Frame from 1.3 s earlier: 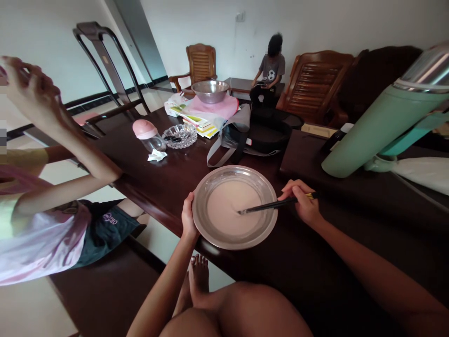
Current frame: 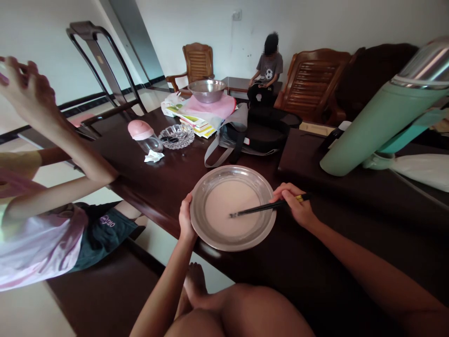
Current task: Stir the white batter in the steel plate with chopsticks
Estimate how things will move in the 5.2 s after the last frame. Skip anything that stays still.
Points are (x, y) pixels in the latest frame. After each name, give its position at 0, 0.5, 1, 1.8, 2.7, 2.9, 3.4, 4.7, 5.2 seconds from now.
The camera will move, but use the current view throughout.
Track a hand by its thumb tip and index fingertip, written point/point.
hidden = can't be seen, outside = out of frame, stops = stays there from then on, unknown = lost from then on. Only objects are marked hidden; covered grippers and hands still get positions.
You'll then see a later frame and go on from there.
black chopsticks: (270, 206) (274, 206) (273, 199) (269, 201) (274, 198) (267, 207) (275, 204) (267, 203) (273, 207)
left hand: (191, 195)/(197, 194) (189, 195)/(198, 187) (194, 203)/(191, 202) (186, 196)/(193, 190) (189, 197)/(195, 186) stops

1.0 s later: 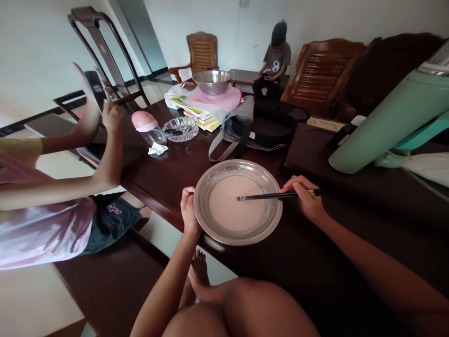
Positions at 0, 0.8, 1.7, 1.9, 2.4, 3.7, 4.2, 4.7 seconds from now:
black chopsticks: (279, 195) (275, 197) (280, 194) (272, 203) (280, 200) (273, 199) (279, 203) (281, 193)
left hand: (198, 196)/(195, 196) (190, 189)/(197, 183) (193, 191)/(199, 179) stops

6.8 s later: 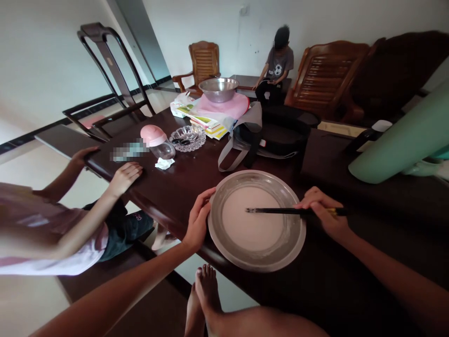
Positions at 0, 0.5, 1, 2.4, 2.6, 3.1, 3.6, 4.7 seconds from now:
black chopsticks: (296, 212) (295, 223) (301, 215) (302, 217) (296, 225) (298, 224) (293, 217) (298, 205)
smartphone in a light case: (130, 151) (130, 151) (130, 151) (140, 173) (135, 183) (177, 189) (198, 192) (196, 195)
left hand: (211, 201)/(215, 190) (213, 202)/(215, 192) (158, 165)/(155, 164) (147, 182)/(130, 183) (146, 190)/(129, 187) (187, 187)/(175, 182) (200, 215)/(189, 196) (181, 199)/(187, 197)
right hand: (314, 203)/(304, 212) (314, 204)/(309, 217) (316, 204)/(310, 216) (320, 201)/(312, 216) (312, 206)/(306, 223) (310, 205)/(305, 222) (308, 206)/(303, 218) (311, 201)/(304, 211)

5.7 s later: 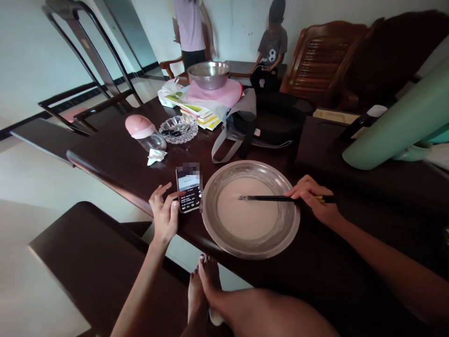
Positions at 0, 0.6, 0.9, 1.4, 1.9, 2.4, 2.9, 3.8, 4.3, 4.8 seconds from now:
black chopsticks: (287, 198) (288, 201) (288, 201) (292, 209) (294, 203) (288, 205) (294, 208) (293, 208) (293, 199) (288, 210)
left hand: (175, 202)/(183, 195) (175, 205)/(181, 190) (168, 197)/(173, 184) (173, 190)/(183, 182) (168, 186)/(173, 179) (175, 183)/(178, 175) (170, 185)/(176, 176) (170, 178)/(173, 170) (173, 176)/(174, 168) (171, 177)/(169, 167)
right hand: (300, 195)/(293, 204) (304, 194)/(295, 205) (302, 194)/(295, 205) (305, 192)/(298, 207) (308, 189)/(300, 205) (303, 194)/(296, 206) (306, 192)/(299, 207) (306, 190)/(301, 206) (306, 190)/(300, 204) (302, 196)/(297, 209)

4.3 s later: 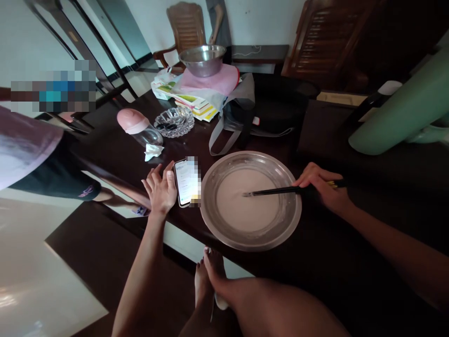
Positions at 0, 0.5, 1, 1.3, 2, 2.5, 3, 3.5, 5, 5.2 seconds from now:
black chopsticks: (293, 189) (288, 201) (296, 194) (296, 197) (290, 203) (297, 192) (288, 193) (297, 193) (291, 189) (291, 200)
left hand: (169, 171)/(171, 163) (168, 172)/(166, 162) (164, 173)/(171, 166) (167, 173)/(172, 166) (164, 173)/(170, 165) (163, 177)/(171, 170) (164, 179)/(174, 172) (167, 179)/(174, 171) (163, 171)/(170, 164) (162, 172)/(170, 164)

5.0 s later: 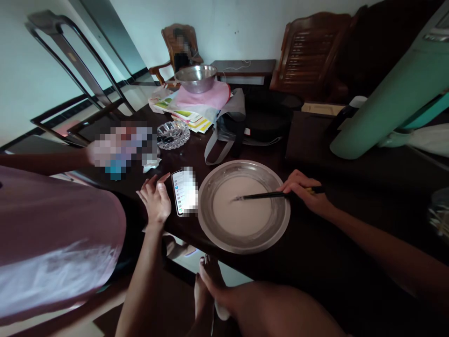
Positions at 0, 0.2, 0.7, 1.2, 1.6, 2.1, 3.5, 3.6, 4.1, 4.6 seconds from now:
black chopsticks: (280, 194) (280, 203) (284, 194) (279, 197) (282, 193) (280, 199) (281, 205) (279, 197) (283, 203) (281, 199)
left hand: (161, 182)/(168, 175) (161, 183)/(168, 175) (164, 182)/(170, 176) (157, 186)/(165, 178) (164, 185)/(173, 173) (172, 213)/(184, 207) (172, 201)/(172, 188) (171, 201)/(172, 189) (171, 202)/(174, 188) (179, 210)/(188, 197)

